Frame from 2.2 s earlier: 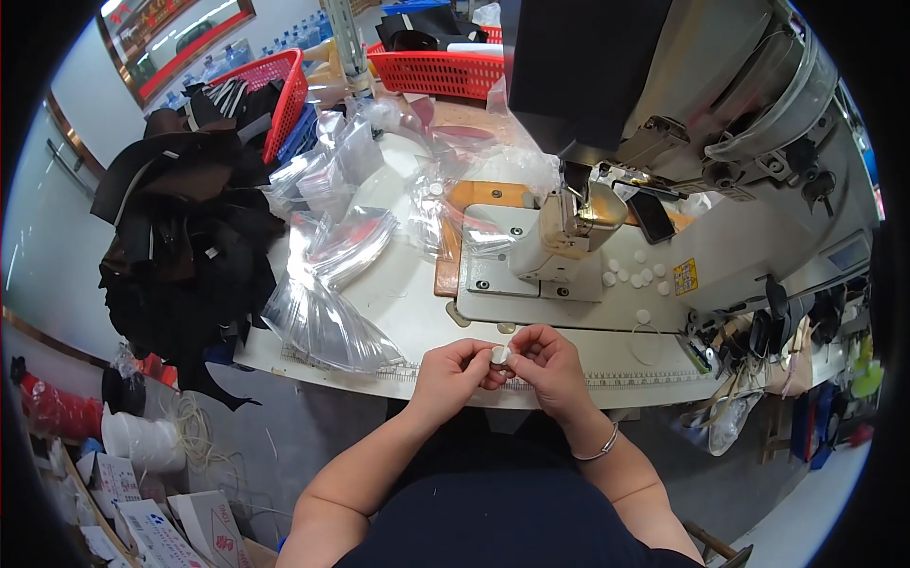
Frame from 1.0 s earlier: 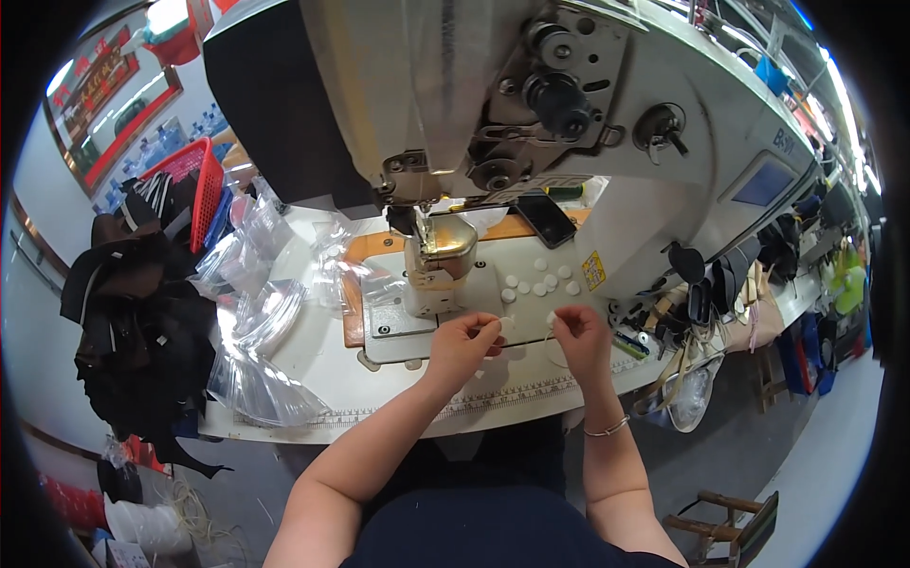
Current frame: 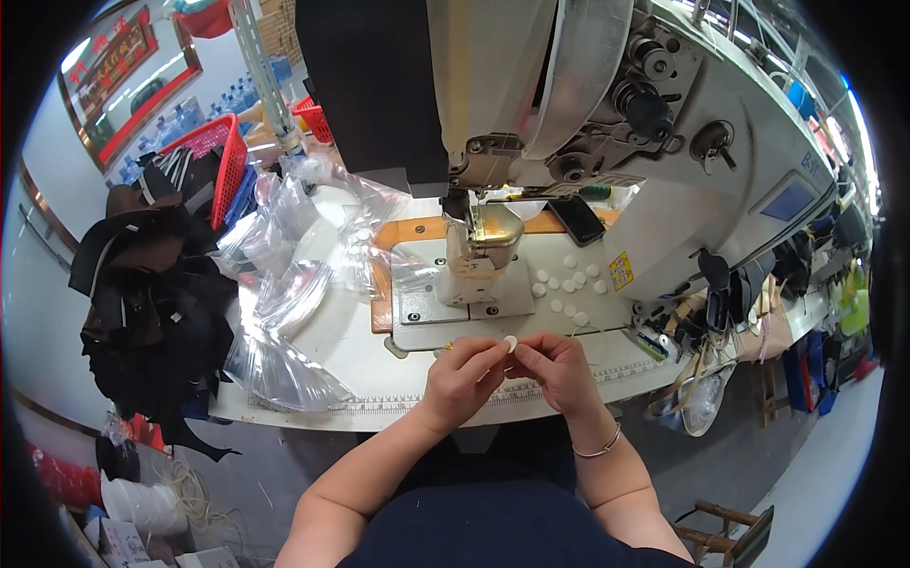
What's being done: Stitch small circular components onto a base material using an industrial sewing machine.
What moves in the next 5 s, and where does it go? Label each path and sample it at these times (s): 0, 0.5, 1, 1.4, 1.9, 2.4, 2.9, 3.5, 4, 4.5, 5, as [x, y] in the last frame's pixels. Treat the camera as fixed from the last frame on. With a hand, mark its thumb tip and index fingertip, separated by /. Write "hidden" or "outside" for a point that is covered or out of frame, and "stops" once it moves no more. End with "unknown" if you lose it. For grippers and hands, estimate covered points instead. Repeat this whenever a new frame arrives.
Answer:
white round disc (sewn component): [510, 344] [494, 342] [478, 340] [473, 344] [468, 348] [463, 353] [410, 397] [429, 389] stops
clear plastic piece: hidden hidden hidden hidden [252, 326] [344, 355] [405, 402] [428, 384] [429, 385] [426, 390] [436, 391]
small white disc: hidden [597, 305] [488, 347] [508, 340] [531, 331] [553, 323] stops
left hand: [496, 361]/[506, 345] [520, 331]/[523, 324] [453, 348]/[460, 339] [321, 294]/[307, 280] [259, 333]/[256, 321] [335, 363]/[348, 348] [394, 398]/[402, 381] [415, 391]/[420, 382] [418, 392]/[423, 384] [421, 392]/[422, 384] [425, 394]/[427, 383]
right hand: [522, 348]/[511, 349] [607, 307]/[605, 309] [505, 348]/[500, 344] [565, 318]/[570, 312] [527, 352]/[525, 344] [468, 351]/[466, 347] [422, 393]/[419, 396] [440, 386]/[433, 388] [442, 389]/[435, 389] [450, 392]/[437, 389] [441, 390]/[438, 388]

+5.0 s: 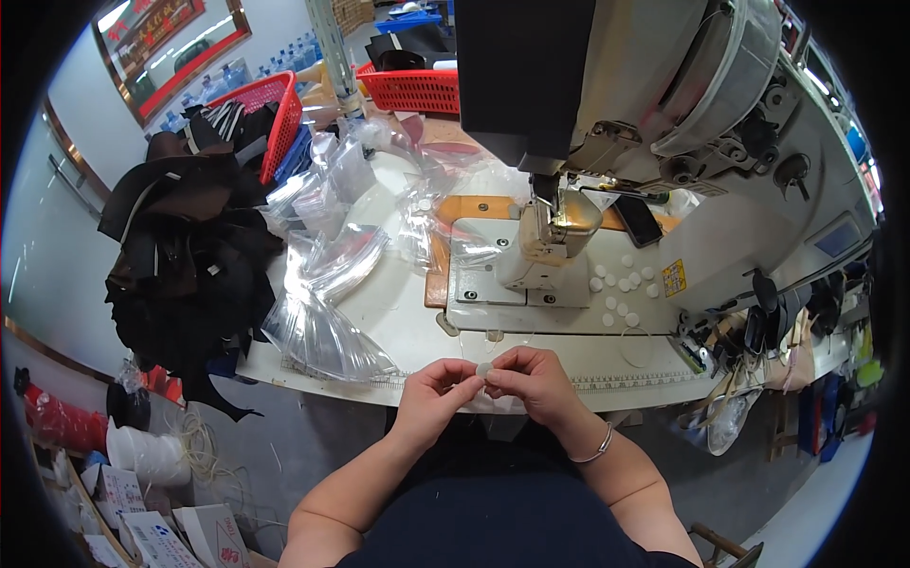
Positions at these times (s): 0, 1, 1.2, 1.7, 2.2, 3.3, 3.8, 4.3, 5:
clear plastic piece: [486, 375] [534, 236] [538, 234] [542, 243] [538, 245] [540, 247] [537, 251] stops
left hand: [476, 377]/[477, 366] [500, 207]/[497, 210] [528, 178]/[528, 179] [535, 209]/[544, 198] [526, 218]/[537, 204] [529, 214]/[537, 218] [526, 216]/[533, 219] [525, 213]/[533, 217] [514, 205]/[521, 219]
right hand: [493, 375]/[489, 372] [583, 220]/[601, 227] [601, 214]/[618, 230] [612, 238]/[624, 235] [615, 234]/[623, 230] [624, 216]/[641, 212] [604, 224]/[638, 220] [614, 213]/[643, 214] [597, 218]/[637, 218]

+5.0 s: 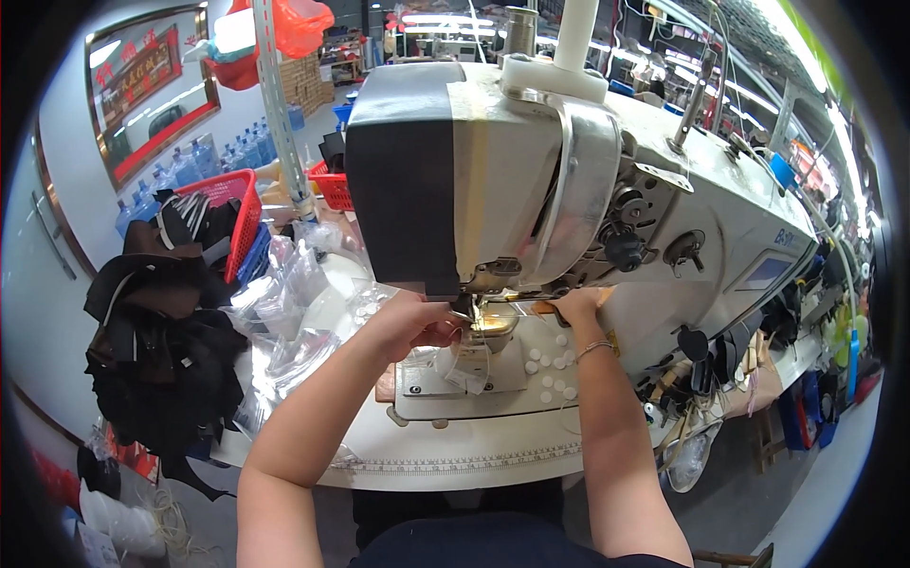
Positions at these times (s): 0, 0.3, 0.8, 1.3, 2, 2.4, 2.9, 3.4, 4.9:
left hand: [451, 306]/[459, 317] [461, 315]/[466, 316] [460, 311]/[465, 315] [465, 317]/[465, 322] [469, 321]/[466, 326] [463, 325]/[462, 330] [452, 320]/[456, 294] [464, 316]/[474, 306] [473, 324]/[469, 333]
right hand: [541, 299]/[580, 293] [564, 300]/[578, 299] [514, 351]/[509, 362] [538, 314]/[537, 324] [550, 294]/[546, 301] [540, 252]/[537, 250] [563, 294]/[568, 283] [510, 334]/[504, 319] [531, 343]/[527, 340]

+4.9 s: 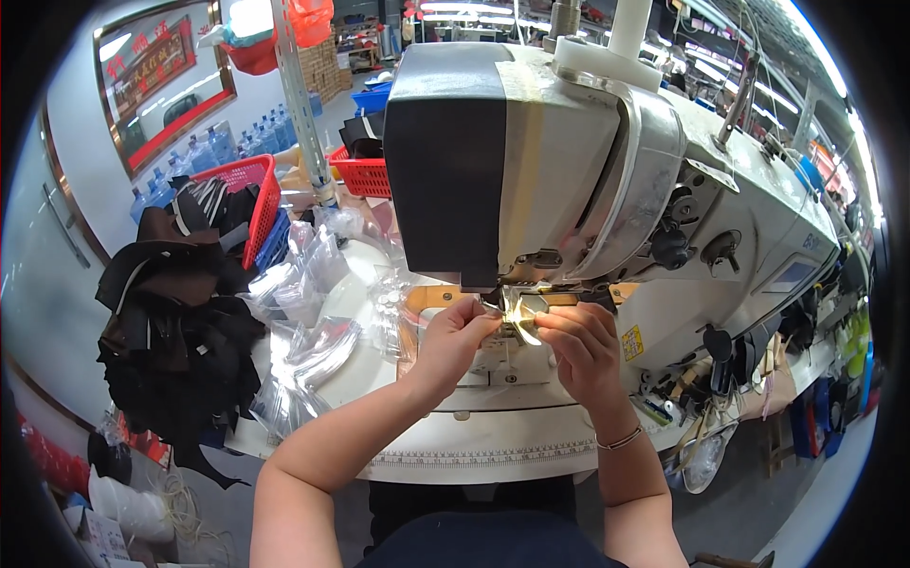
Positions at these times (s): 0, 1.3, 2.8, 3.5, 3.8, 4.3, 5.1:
white round disc (sewn component): hidden hidden [492, 315] [462, 366] [448, 389] [423, 428] [431, 425]
clear plastic piece: [503, 329] [499, 330] [491, 324] [445, 316] [405, 383] [413, 424] [423, 422]
metal thread snips: [650, 412] [650, 412] [650, 412] [648, 397] [663, 398] [448, 432] [463, 421]
left hand: [495, 316]/[490, 325] [490, 313]/[493, 317] [481, 311]/[481, 316] [426, 298]/[424, 287] [395, 401]/[397, 396] [407, 439]/[414, 446] [418, 434]/[425, 441]
right hand: [555, 336]/[551, 333] [554, 321]/[538, 319] [581, 337]/[585, 317] [646, 408]/[653, 392] [670, 399]/[672, 388] [456, 444]/[453, 418] [465, 429]/[467, 413]

